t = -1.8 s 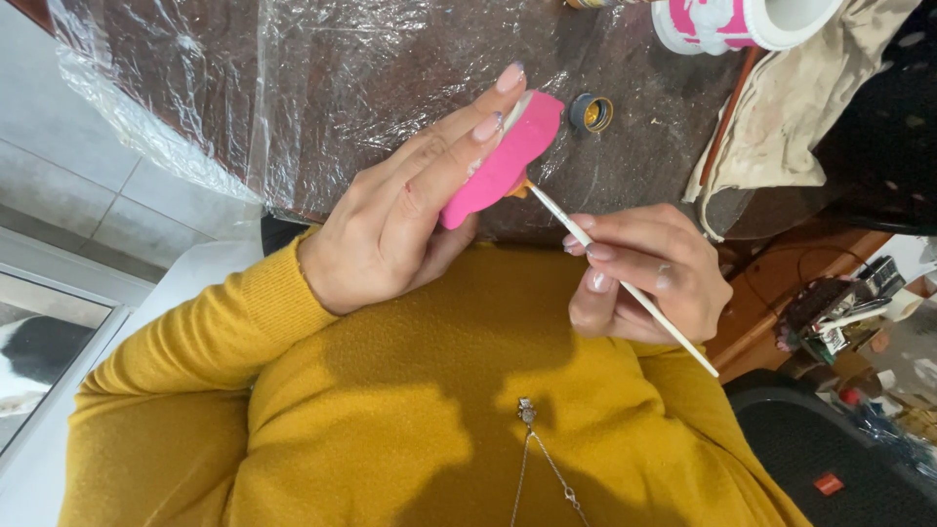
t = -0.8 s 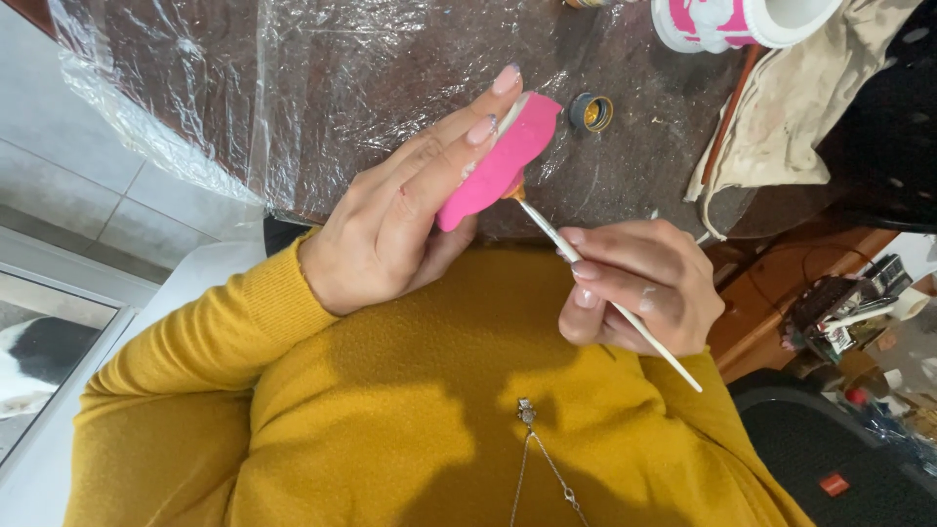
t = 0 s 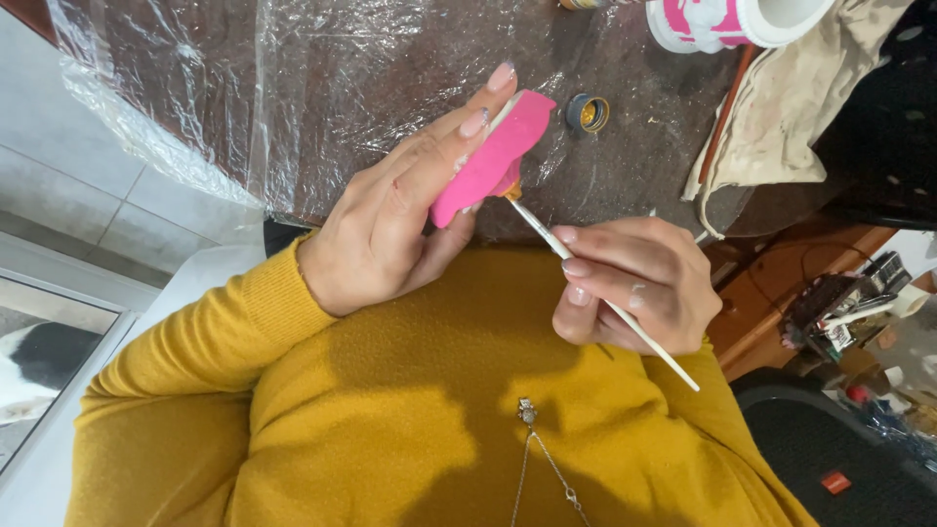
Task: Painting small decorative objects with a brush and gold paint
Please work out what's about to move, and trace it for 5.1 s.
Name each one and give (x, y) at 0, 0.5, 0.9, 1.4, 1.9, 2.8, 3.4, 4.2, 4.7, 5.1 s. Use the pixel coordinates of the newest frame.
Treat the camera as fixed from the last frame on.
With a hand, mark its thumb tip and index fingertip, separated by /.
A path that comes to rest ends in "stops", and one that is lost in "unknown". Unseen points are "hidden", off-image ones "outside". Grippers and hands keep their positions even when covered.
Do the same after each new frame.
pink carousel lid with gold trim: (493, 160) (457, 74) (634, 121) (796, 232) (849, 362) (803, 321) (763, 288) (769, 302) (721, 257) (727, 269)
thin white paintbrush: (603, 293) (792, 277) (846, 314) outside hidden outside outside outside outside outside
left hand: (474, 195)/(480, 131) (410, 164)/outside unknown
right hand: (580, 275)/(573, 268) (791, 279)/(789, 249) (833, 302)/(834, 270) outside unknown

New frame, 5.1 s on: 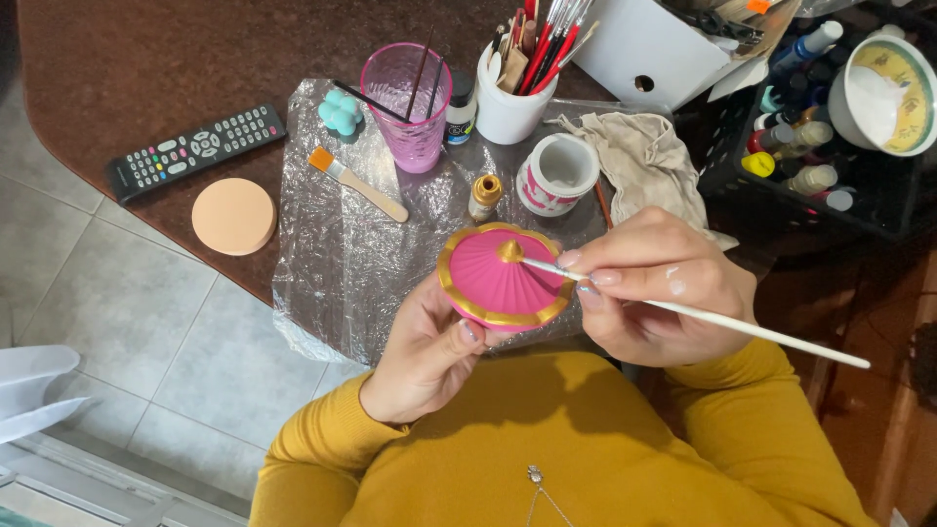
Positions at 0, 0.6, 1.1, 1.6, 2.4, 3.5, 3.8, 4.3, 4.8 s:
pink carousel lid with gold trim: (507, 277) (504, 281) (393, 264) (372, 268) (365, 280) (346, 296) stops
thin white paintbrush: (694, 312) (722, 309) (696, 267) (668, 278) (652, 288) (683, 285) (592, 238) (643, 240) (622, 258)
pink and white carousel horse jar: (556, 176) (556, 176) (556, 176) (556, 176) (556, 176) (556, 176) (536, 213) (551, 273) (442, 323)
left hand: (476, 331)/(501, 250) (474, 338)/(498, 269) (298, 272)/(381, 237) (283, 276)/(359, 240) (247, 268)/(318, 245) (327, 320)/(280, 295) (458, 373)/(470, 354) (510, 348)/(457, 268) (446, 368)/(399, 304)
right hand: (584, 281)/(608, 281) (617, 275)/(639, 274) (684, 255)/(710, 263) (657, 269)/(676, 277) (633, 278)/(653, 277) (655, 264)/(648, 251) (557, 232)/(564, 222) (586, 253)/(615, 245) (569, 265)/(596, 245)

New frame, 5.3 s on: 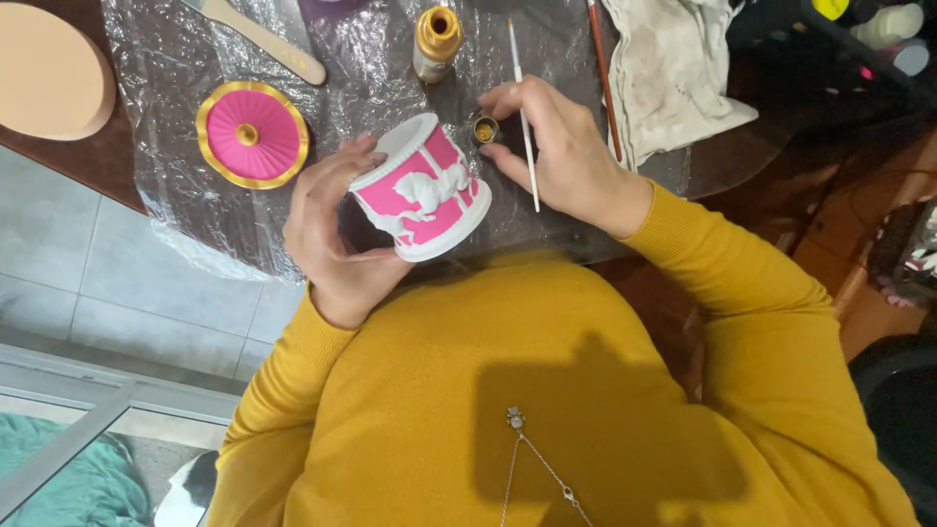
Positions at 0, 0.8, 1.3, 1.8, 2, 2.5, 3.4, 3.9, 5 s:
thin white paintbrush: (524, 116) (551, 97) (648, 75) (769, 124) (641, 166) (562, 273) (534, 257) (532, 258) (514, 266)
pink and white carousel horse jar: (420, 187) (435, 183) (434, 183) (418, 192) (374, 198) (300, 229) (270, 240) (273, 235) (263, 236)
left hand: (436, 221)/(366, 164) (446, 211)/(394, 163) (439, 210)/(385, 165) (436, 225)/(374, 164) (422, 230)/(342, 151) (394, 235)/(331, 190) (381, 234)/(336, 195) (379, 223)/(330, 192) (379, 227)/(331, 187)
right hand: (482, 147)/(503, 118) (511, 110)/(513, 112) (632, 67)/(609, 76) (694, 131)/(716, 119) (552, 159)/(558, 156) (471, 242)/(491, 246) (446, 224)/(460, 229) (445, 221)/(456, 225) (430, 221)/(440, 224)

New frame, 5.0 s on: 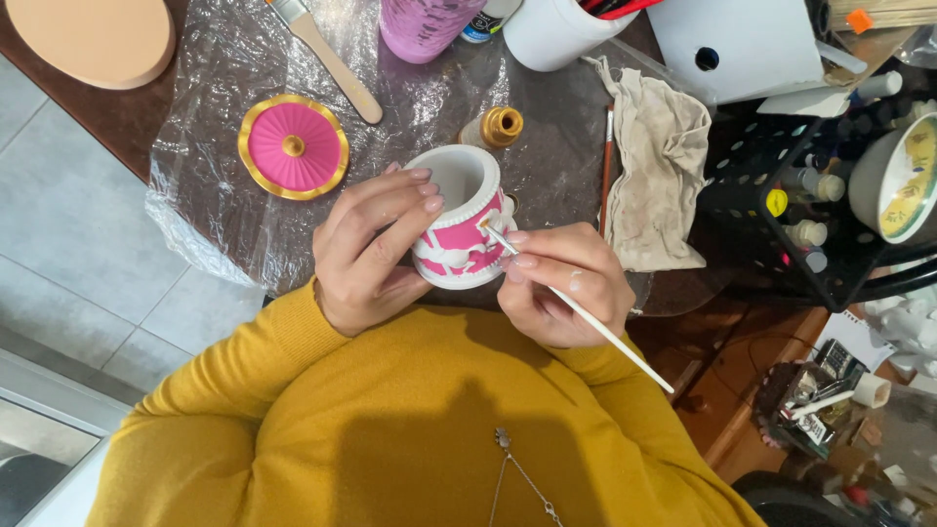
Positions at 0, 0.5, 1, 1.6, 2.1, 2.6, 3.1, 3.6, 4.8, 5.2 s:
thin white paintbrush: (577, 307) (585, 292) (573, 288) (571, 291) (573, 291) (572, 291) (572, 292) (568, 293) (577, 290) (578, 285)

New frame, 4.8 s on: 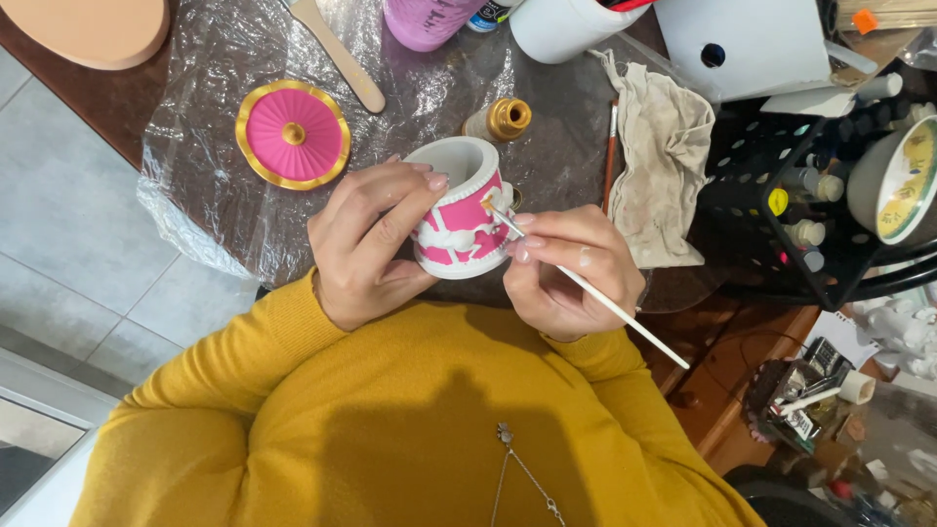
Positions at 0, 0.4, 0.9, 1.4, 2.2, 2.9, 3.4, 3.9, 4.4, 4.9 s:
thin white paintbrush: (589, 287) (589, 282) (601, 278) (593, 288) (593, 294) (598, 275) (607, 276) (607, 282) (637, 220) (584, 211)
left hand: (465, 229)/(445, 187) (465, 227)/(445, 190) (466, 227)/(444, 190) (467, 228)/(444, 191) (463, 227)/(442, 190) (464, 231)/(441, 189) (462, 230)/(442, 192) (468, 234)/(442, 193) (473, 245)/(410, 178) (469, 242)/(415, 183)
right hand: (523, 233)/(524, 243) (524, 232)/(528, 242) (529, 230)/(538, 242) (528, 236)/(533, 246) (527, 242)/(530, 253) (535, 229)/(538, 241) (531, 234)/(539, 245) (532, 237)/(538, 249) (577, 202)/(576, 209) (546, 195)/(542, 204)

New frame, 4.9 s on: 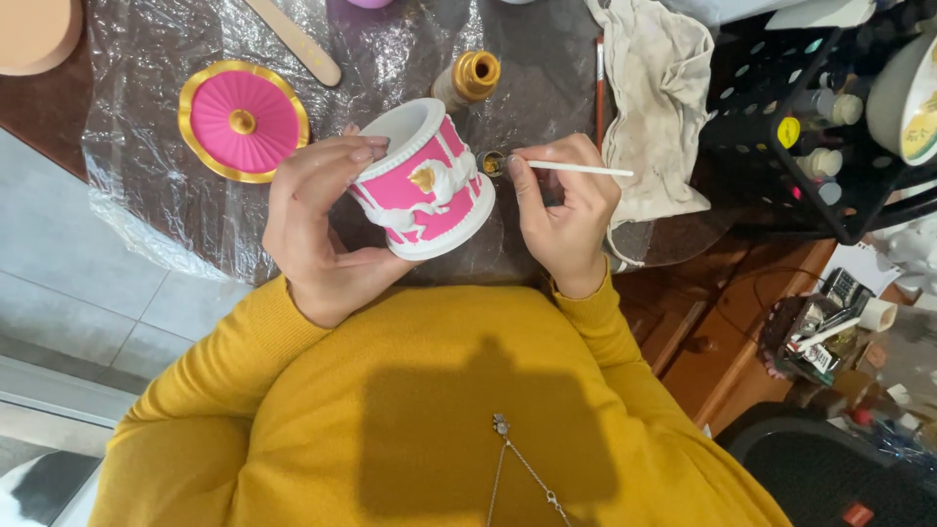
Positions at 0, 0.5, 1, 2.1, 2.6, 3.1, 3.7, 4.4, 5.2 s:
thin white paintbrush: (564, 167) (659, 177) (623, 176) (582, 174) stops
pink and white carousel horse jar: (422, 180) (424, 188) (435, 211) (428, 219) stops
left hand: (434, 218)/(361, 158) (426, 246)/(363, 163) (450, 263)/(393, 159) (459, 272)/(394, 164) (458, 271)/(394, 164) (460, 272)/(394, 164) (460, 271)/(395, 166) (460, 269)/(397, 169) (460, 265)/(402, 172)
right hand: (519, 154)/(517, 163) (600, 165)/(596, 162) (545, 195)/(557, 185) (513, 187)/(525, 191) (507, 186)/(519, 189) stops

